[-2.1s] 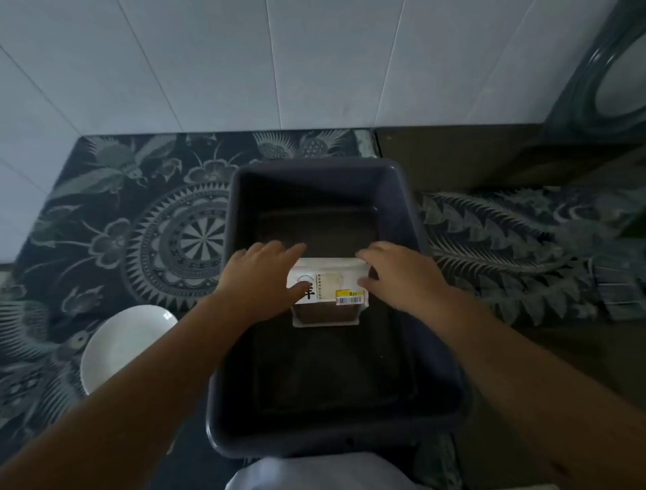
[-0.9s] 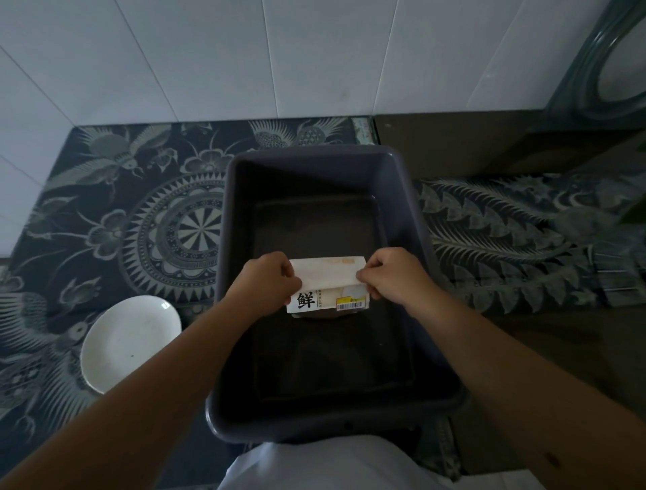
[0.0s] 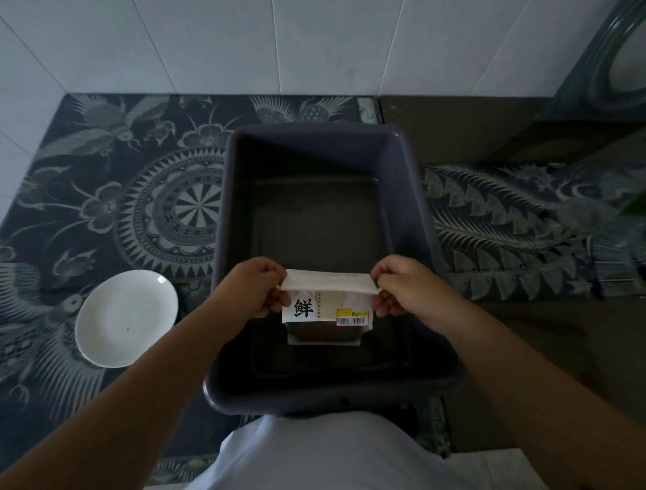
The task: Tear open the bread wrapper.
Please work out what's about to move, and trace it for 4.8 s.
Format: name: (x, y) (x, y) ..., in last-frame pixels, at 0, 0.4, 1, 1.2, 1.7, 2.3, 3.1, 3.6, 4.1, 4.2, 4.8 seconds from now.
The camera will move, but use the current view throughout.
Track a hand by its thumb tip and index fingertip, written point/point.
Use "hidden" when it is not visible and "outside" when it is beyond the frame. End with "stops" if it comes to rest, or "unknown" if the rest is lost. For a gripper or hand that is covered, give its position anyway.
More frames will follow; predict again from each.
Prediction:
white paper bread bag: (327, 306) (329, 302) (329, 307) (330, 308) (329, 314) (330, 316) (334, 316) (333, 316) (342, 309) (343, 312) (337, 294)
left hand: (272, 280)/(285, 279) (276, 287)/(283, 271) (286, 289)/(286, 283) (287, 294)/(288, 276) (285, 293)/(284, 289) (290, 296)/(292, 282) (296, 277)/(306, 280) (305, 266)/(317, 274) (325, 280)/(324, 297) (336, 282)/(336, 309) (308, 320)/(315, 339)
right hand: (379, 280)/(368, 280) (381, 280)/(379, 267) (368, 290)/(376, 284) (365, 294)/(367, 284) (365, 293)/(367, 290) (365, 291)/(363, 276) (367, 282)/(370, 284) (352, 288)/(350, 287) (349, 279)/(342, 294) (346, 284)/(338, 297) (379, 240)/(385, 253)

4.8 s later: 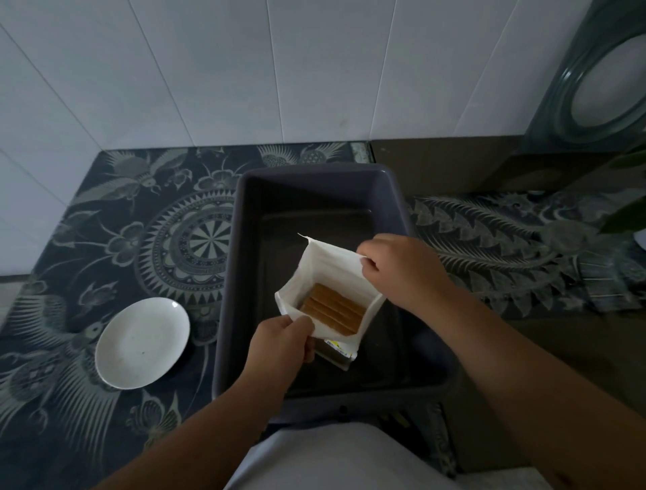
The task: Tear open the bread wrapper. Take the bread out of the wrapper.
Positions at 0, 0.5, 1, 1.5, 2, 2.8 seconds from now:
stack of bread slices: (331, 309) (338, 300) (337, 296) (332, 311) (333, 312) (332, 318)
left hand: (306, 329)/(312, 343) (305, 338)/(318, 293) (295, 311)/(312, 283) (294, 342)/(308, 336) (283, 331)/(300, 323) (305, 333)/(310, 325)
right hand: (365, 255)/(371, 266) (359, 268)/(353, 269) (359, 275)/(350, 271) (367, 261)/(360, 238) (368, 346)/(389, 338) (365, 325)/(353, 301)

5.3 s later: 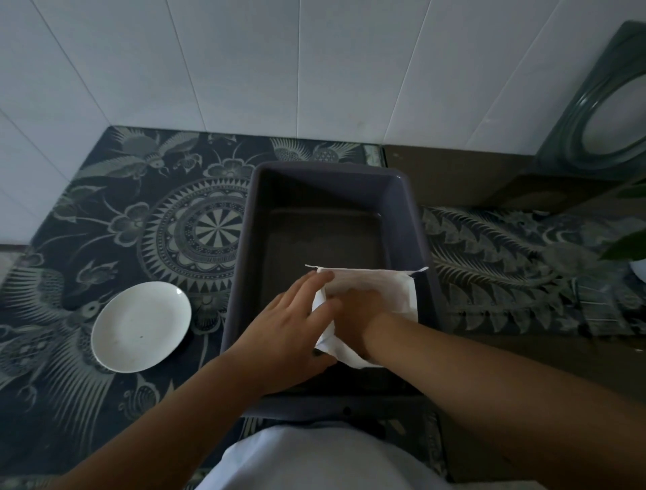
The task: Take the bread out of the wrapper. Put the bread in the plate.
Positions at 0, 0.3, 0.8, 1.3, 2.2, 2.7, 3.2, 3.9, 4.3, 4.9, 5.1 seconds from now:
white paper bread bag: (363, 315) (362, 317) (353, 337) (354, 329) (361, 328) stops
stack of bread slices: hidden hidden (338, 306) (364, 276) (351, 244) (289, 307) (163, 360) (95, 393) (90, 359) (124, 309) (135, 301)
left hand: (337, 357)/(339, 305) (333, 358)/(332, 307) (332, 349)/(332, 279) (330, 335)/(322, 284) (300, 281)/(263, 193) (271, 310)/(267, 242) (118, 350)/(171, 307) (55, 379)/(90, 362) (69, 347)/(85, 335) (107, 313)/(127, 294) (115, 299)/(133, 287)
right hand: (333, 322)/(333, 315) (328, 319)/(336, 317) (342, 309)/(336, 284) (369, 281)/(370, 250) (347, 248)/(328, 190) (271, 291)/(252, 240) (221, 312)/(206, 308) (98, 376)/(135, 346) (94, 339)/(134, 322) (136, 300)/(150, 289) (141, 293)/(173, 286)

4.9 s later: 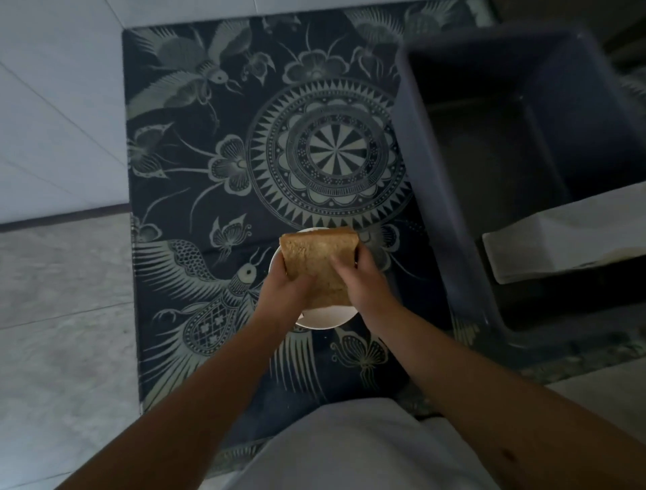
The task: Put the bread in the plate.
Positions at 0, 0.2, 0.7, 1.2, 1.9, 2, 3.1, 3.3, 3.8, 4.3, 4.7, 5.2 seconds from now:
stack of bread slices: (319, 268) (317, 255) (319, 255) (321, 257) (321, 258) (321, 259) (322, 268) (323, 270) (323, 278) stops
left hand: (313, 276)/(305, 250) (313, 259)/(299, 241) (315, 258)/(293, 241) (312, 263)/(291, 243) (316, 271)/(291, 245) (315, 271)/(291, 246) (313, 294)/(285, 268) (318, 299)/(293, 272) (319, 320)/(300, 293) (324, 301)/(304, 266) (321, 304)/(303, 270) (312, 307)/(306, 278)
right hand: (330, 254)/(337, 239) (324, 246)/(342, 230) (323, 250)/(343, 229) (330, 256)/(344, 232) (328, 257)/(337, 239) (328, 257)/(336, 241) (336, 291)/(348, 263) (337, 291)/(349, 264) (337, 314)/(350, 282) (328, 293)/(344, 260) (327, 297)/(334, 266) (329, 299)/(342, 268)

